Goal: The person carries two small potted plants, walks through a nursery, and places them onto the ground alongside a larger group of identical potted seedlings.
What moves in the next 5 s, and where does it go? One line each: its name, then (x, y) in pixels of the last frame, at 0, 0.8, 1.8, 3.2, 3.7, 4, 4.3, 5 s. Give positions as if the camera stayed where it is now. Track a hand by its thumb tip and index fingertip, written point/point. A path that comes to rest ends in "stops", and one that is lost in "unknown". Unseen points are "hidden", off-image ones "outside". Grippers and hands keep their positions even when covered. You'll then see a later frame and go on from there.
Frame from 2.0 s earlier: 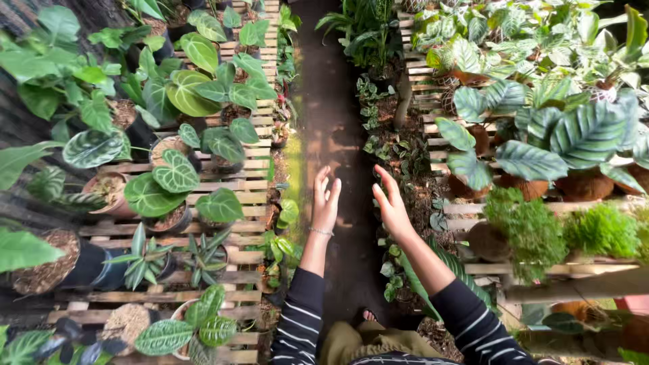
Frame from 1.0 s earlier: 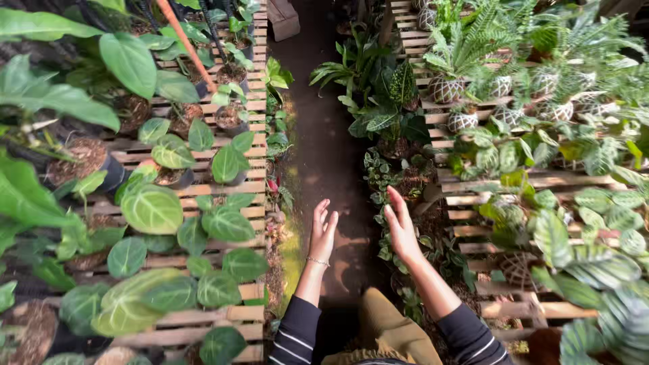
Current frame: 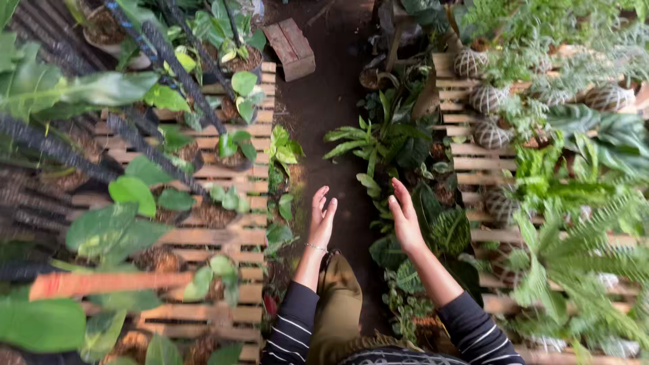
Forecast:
left hand: (333, 201)/(325, 188) (318, 48)/(313, 45) outside outside outside outside outside outside
right hand: (391, 199)/(396, 181) (356, 29)/(361, 20) outside outside outside outside outside outside

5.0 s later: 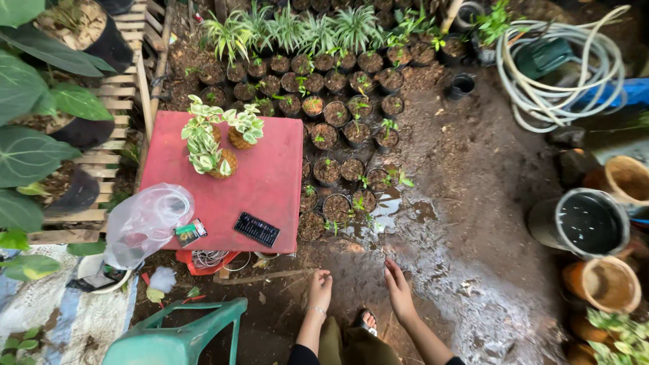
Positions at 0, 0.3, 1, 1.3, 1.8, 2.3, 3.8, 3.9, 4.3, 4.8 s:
black pot with short leafy seedling: (310, 226) (310, 226) (310, 226) (310, 226) (312, 225) (318, 230) (303, 288) (297, 298) outside outside
black pot with long-stemmed seedling: (337, 209) (337, 209) (337, 209) (337, 209) (340, 209) (346, 204) (386, 240) (379, 243) (302, 297) outside
left hand: (331, 273)/(329, 269) (326, 254)/(323, 252) (306, 236)/(297, 236) (306, 235)/(301, 235) (307, 238)/(304, 234) (311, 244)/(308, 241) (294, 313)/(290, 304) (292, 325)/(284, 316) outside outside
right hand: (387, 270)/(387, 258) (363, 251)/(360, 247) (345, 216)/(350, 214) (346, 214)/(346, 213) (349, 218)/(349, 216) (357, 215)/(356, 215) (416, 249)/(410, 244) (409, 248)/(402, 246) (330, 283)/(325, 284) outside

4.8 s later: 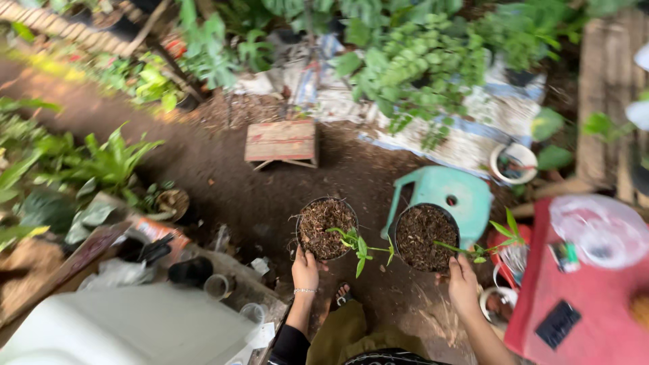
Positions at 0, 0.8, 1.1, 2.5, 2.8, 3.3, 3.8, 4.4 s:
black pot with short leafy seedling: (327, 228) (222, 170) (191, 143) outside outside outside outside outside
black pot with long-stemmed seedling: (426, 237) (296, 121) (262, 95) (43, 24) (8, 14) outside outside outside
left hand: (308, 251)/(309, 243) (219, 195)/(216, 194) (193, 168)/(195, 165) outside outside outside outside outside
right hand: (452, 259)/(445, 260) (319, 116)/(318, 117) (284, 87)/(283, 91) (62, 16)/(61, 21) (27, 6)/(28, 11) outside outside outside

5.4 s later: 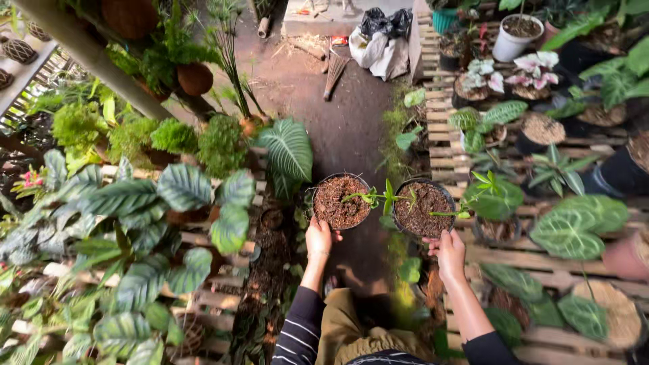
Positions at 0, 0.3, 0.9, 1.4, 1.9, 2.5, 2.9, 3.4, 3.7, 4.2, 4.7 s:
black pot with short leafy seedling: (342, 202) (335, 143) (339, 62) (323, 23) outside outside outside outside outside outside outside
black pot with long-stemmed seedling: (423, 209) (403, 149) (400, 63) (389, 17) outside outside outside outside outside outside outside
left hand: (322, 220)/(324, 215) (318, 157)/(318, 150) (323, 70)/(318, 71) (314, 33)/(311, 38) (289, 5)/(292, 6) outside outside outside outside outside outside
right hand: (444, 230)/(436, 232) (420, 165)/(415, 167) (413, 75)/(409, 78) (404, 24)/(402, 28) outside outside outside outside outside outside outside

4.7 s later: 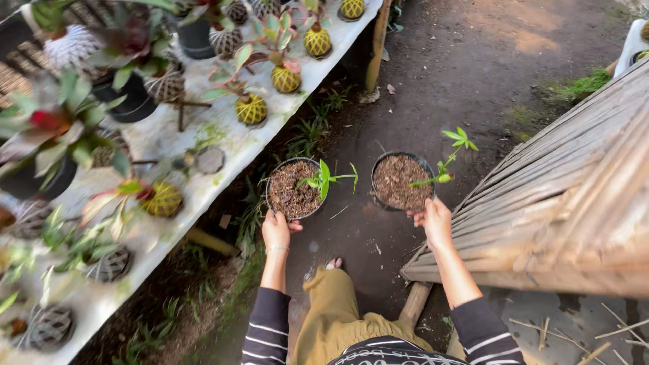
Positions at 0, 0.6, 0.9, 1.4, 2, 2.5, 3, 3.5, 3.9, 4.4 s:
black pot with short leafy seedling: (296, 189) (394, 35) outside outside outside outside outside outside outside outside
black pot with long-stemmed seedling: (403, 181) (505, 55) (549, 41) (584, 22) outside outside outside outside outside outside
left hand: (279, 211)/(286, 207) (373, 50)/(377, 53) (418, 6)/(421, 9) outside outside outside outside outside outside outside
right hand: (428, 199)/(419, 199) (513, 76)/(506, 76) (556, 59)/(548, 57) (590, 32)/(582, 32) outside outside outside outside outside outside

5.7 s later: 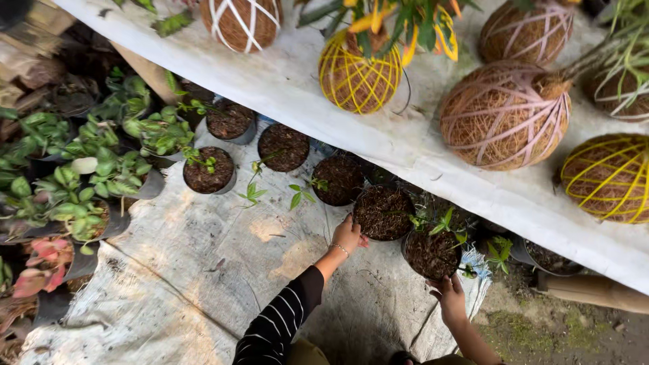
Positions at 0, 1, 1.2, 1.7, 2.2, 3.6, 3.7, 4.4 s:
left hand: (358, 224)/(354, 213) (368, 222)/(358, 213) (367, 221)/(358, 211) (375, 231)/(356, 224) (366, 221)/(358, 203) (376, 222)/(375, 202) (365, 216)/(364, 200) (339, 188)/(331, 182)
right hand: (445, 273)/(442, 265) (431, 271)/(434, 267) (431, 273)/(430, 268) (425, 259)/(415, 251) (412, 207)/(418, 193) (382, 218)/(384, 207) (382, 218)/(383, 208) (400, 211)/(395, 185)

